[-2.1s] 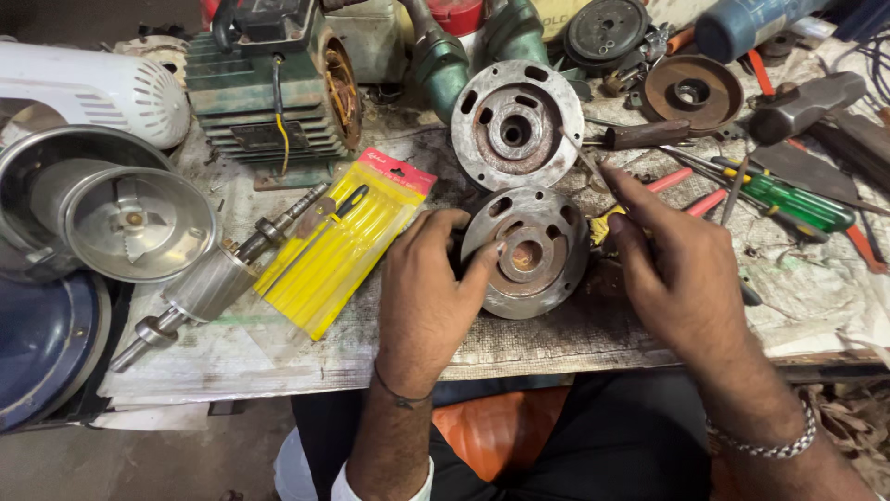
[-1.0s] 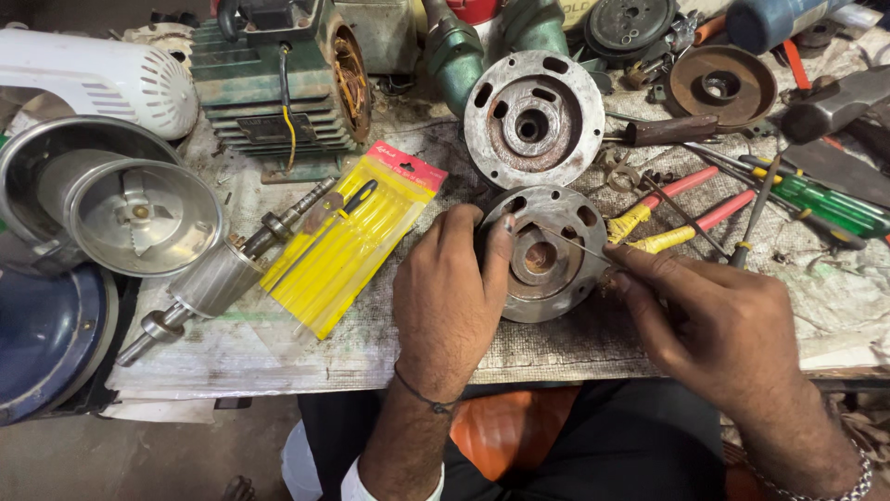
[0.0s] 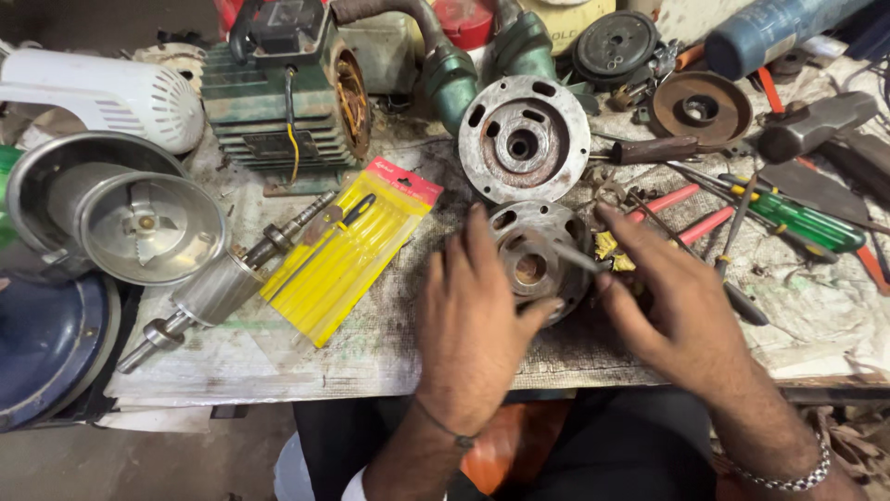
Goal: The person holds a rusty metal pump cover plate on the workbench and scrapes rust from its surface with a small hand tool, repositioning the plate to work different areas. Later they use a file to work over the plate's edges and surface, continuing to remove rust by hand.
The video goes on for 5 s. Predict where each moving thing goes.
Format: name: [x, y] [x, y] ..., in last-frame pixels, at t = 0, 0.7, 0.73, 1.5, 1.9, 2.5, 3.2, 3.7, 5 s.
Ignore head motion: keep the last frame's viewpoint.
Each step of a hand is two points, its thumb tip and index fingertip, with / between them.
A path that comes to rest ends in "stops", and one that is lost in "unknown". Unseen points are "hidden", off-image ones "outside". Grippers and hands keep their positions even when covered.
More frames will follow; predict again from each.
rusty round metal pump cover plate: [534, 263] [485, 285] [484, 283] [496, 276] [499, 274] [500, 271] [522, 259] [526, 260] [517, 278]
small metal needle file: [580, 259] [588, 305] [582, 294] [552, 256] [556, 260] [593, 237] [565, 266] [550, 256] [566, 264]
left hand: [554, 312]/[472, 211] [460, 254]/[457, 220] [461, 253]/[455, 217] [504, 270]/[463, 204] [499, 266]/[465, 202] [486, 268]/[469, 196] [554, 312]/[496, 194] [548, 303]/[503, 196] [496, 269]/[485, 200]
right hand: [606, 284]/[610, 206] [591, 335]/[592, 246] [594, 327]/[590, 248] [603, 311]/[574, 260] [601, 302]/[576, 265] [628, 278]/[622, 242] [608, 309]/[590, 265] [596, 316]/[569, 268] [618, 304]/[594, 269]

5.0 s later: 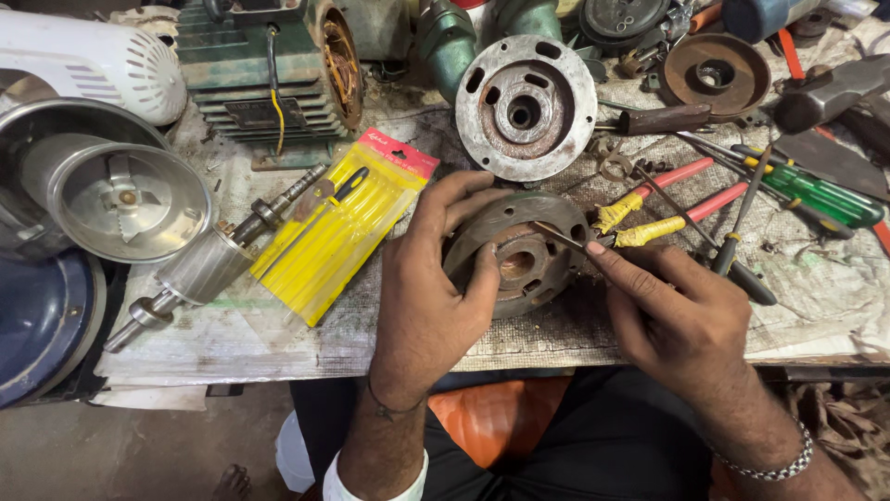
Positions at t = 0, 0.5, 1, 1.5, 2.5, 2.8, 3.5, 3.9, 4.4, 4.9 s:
rusty round metal pump cover plate: [516, 256] [496, 271] [500, 267] [507, 276] [511, 274] [515, 273] [494, 264] [487, 268] stops
small metal needle file: [567, 241] [571, 233] [568, 233] [532, 301] [531, 304] [532, 301] [518, 299] [508, 299] [505, 293] [509, 292]
left hand: [494, 247]/[484, 174] [471, 222]/[459, 210] [450, 213]/[470, 198] [450, 281]/[458, 191] [485, 254]/[488, 170] [500, 264]/[483, 172] [482, 250]/[464, 187] [460, 233]/[469, 180] [469, 244]/[462, 177] [468, 249]/[472, 184]
right hand: [620, 282]/[596, 246] [629, 275]/[607, 241] [618, 272]/[591, 237] [585, 383]/[554, 320] [592, 389]/[552, 320] [579, 391]/[552, 324] [571, 391]/[540, 319] [562, 382]/[532, 317] [553, 369]/[520, 297] [559, 382]/[527, 307]

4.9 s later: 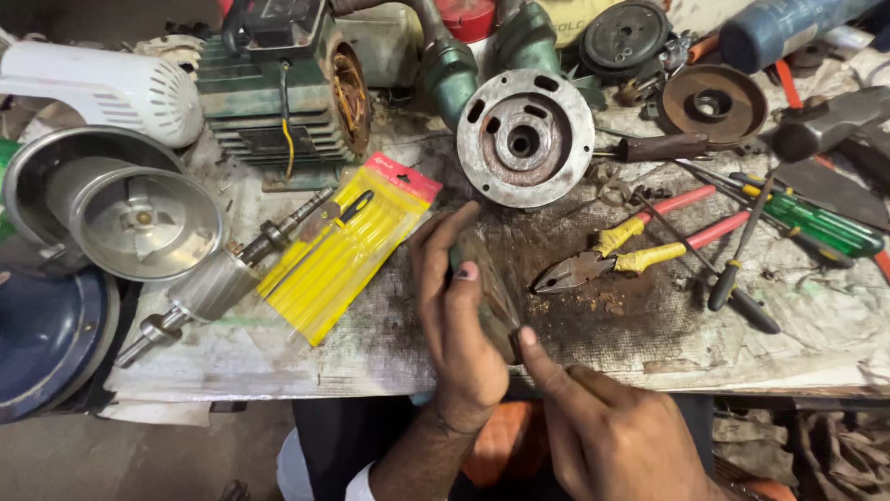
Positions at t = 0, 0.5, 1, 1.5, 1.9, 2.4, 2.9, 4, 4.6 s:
rusty round metal pump cover plate: [489, 295] [491, 290] [487, 290] [498, 299] [489, 285] [495, 253] [491, 265] stops
small metal needle file: [510, 313] [509, 302] [506, 303] [525, 315] [519, 309] [513, 302] [506, 294] [524, 297] [529, 300]
left hand: [468, 272]/[473, 207] [479, 275]/[483, 215] [462, 267]/[477, 214] [473, 265]/[479, 210] [464, 249]/[450, 189] [517, 260]/[461, 189] [474, 250]/[464, 183] [495, 262]/[483, 205] [500, 267]/[489, 209]
right hand: [560, 406]/[528, 329] [552, 403]/[531, 321] [550, 405]/[524, 319] [567, 396]/[541, 326] [574, 397]/[540, 327] [557, 361]/[535, 295] [535, 382]/[518, 312] [564, 384]/[541, 315] [559, 375]/[538, 302]

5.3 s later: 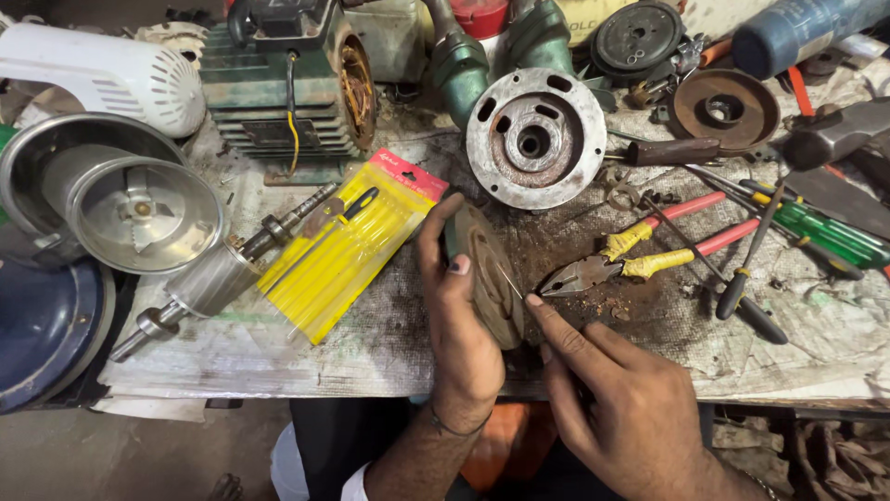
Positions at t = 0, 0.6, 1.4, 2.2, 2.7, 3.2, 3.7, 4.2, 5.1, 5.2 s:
rusty round metal pump cover plate: [488, 274] [487, 272] [488, 273] [492, 254] [496, 273] [497, 262] stops
small metal needle file: [515, 285] [508, 294] [505, 298] [522, 287] [512, 296] [521, 298] [523, 288] [523, 286] [525, 286] [532, 293]
left hand: [458, 258]/[454, 201] [456, 253]/[452, 195] [459, 255]/[454, 195] [499, 254]/[456, 186] [472, 261]/[455, 190] [493, 265]/[474, 198] [493, 262]/[475, 199] [496, 262]/[477, 199] [499, 269]/[477, 202] [508, 272]/[486, 203]
right hand: [555, 367]/[535, 298] [548, 365]/[530, 312] [544, 376]/[524, 316] [551, 354]/[532, 300] [548, 372]/[528, 313] [553, 378]/[533, 312] [557, 375]/[539, 309] stops

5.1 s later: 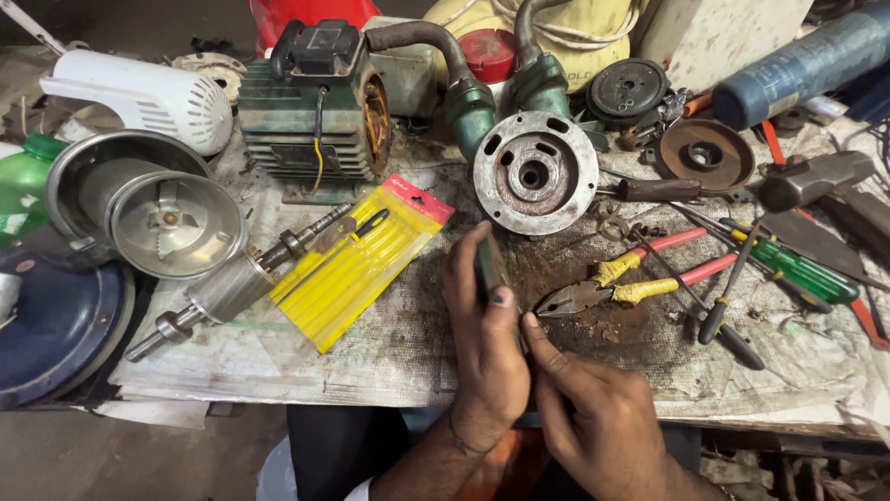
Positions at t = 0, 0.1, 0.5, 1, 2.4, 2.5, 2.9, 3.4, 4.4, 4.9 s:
rusty round metal pump cover plate: [495, 278] [498, 279] [500, 291] [506, 299] [511, 291] [513, 291] [514, 289] [511, 288] [509, 279] [501, 295]
small metal needle file: [521, 309] [528, 316] [521, 320] [529, 332] hidden hidden hidden hidden [532, 313] [508, 318]
left hand: [498, 290]/[479, 227] [506, 293]/[487, 228] [497, 295]/[482, 230] [509, 309]/[491, 233] [529, 307]/[500, 234] [533, 307]/[500, 232] [533, 303]/[502, 230] [534, 302]/[502, 230] [516, 279]/[501, 221] [475, 269]/[483, 223]
right hand: [549, 389]/[532, 328] [550, 392]/[537, 329] [555, 404]/[537, 339] [568, 418]/[553, 362] [562, 395]/[548, 328] [567, 399]/[551, 330] [566, 401]/[549, 324] [564, 398]/[551, 318] [554, 398]/[544, 326] [527, 401]/[520, 333]

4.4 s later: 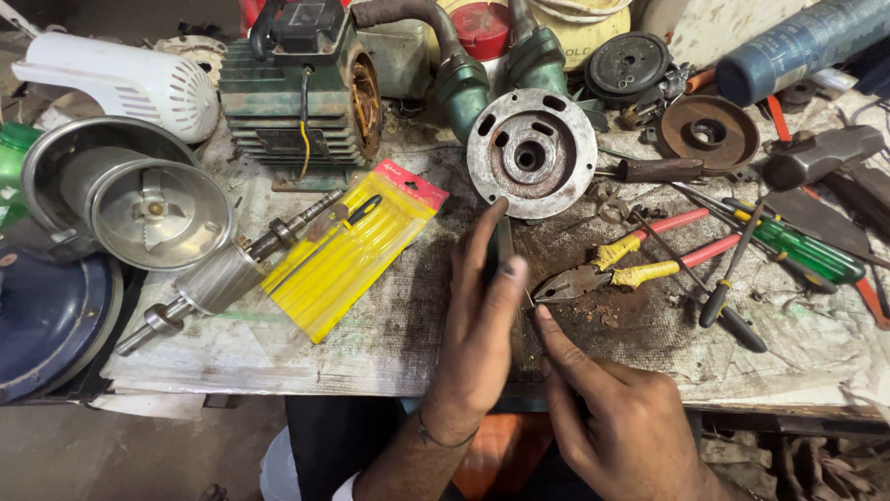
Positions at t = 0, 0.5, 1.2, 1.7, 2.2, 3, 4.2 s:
rusty round metal pump cover plate: [506, 264] [498, 281] [499, 285] [500, 286] [500, 261] [501, 272] [502, 268]
small metal needle file: [530, 299] [506, 304] [508, 302] [509, 296] [519, 294] [513, 302] [516, 292]
left hand: [513, 265]/[498, 206] [471, 255]/[479, 208] [475, 258]/[480, 212] [474, 257]/[483, 207] [499, 259]/[481, 201] [482, 252]/[477, 201] [490, 254]/[480, 197]
right hand: [553, 383]/[542, 311] [526, 387]/[518, 319] [536, 389]/[527, 326] [533, 384]/[525, 316] [536, 369]/[528, 306] stops

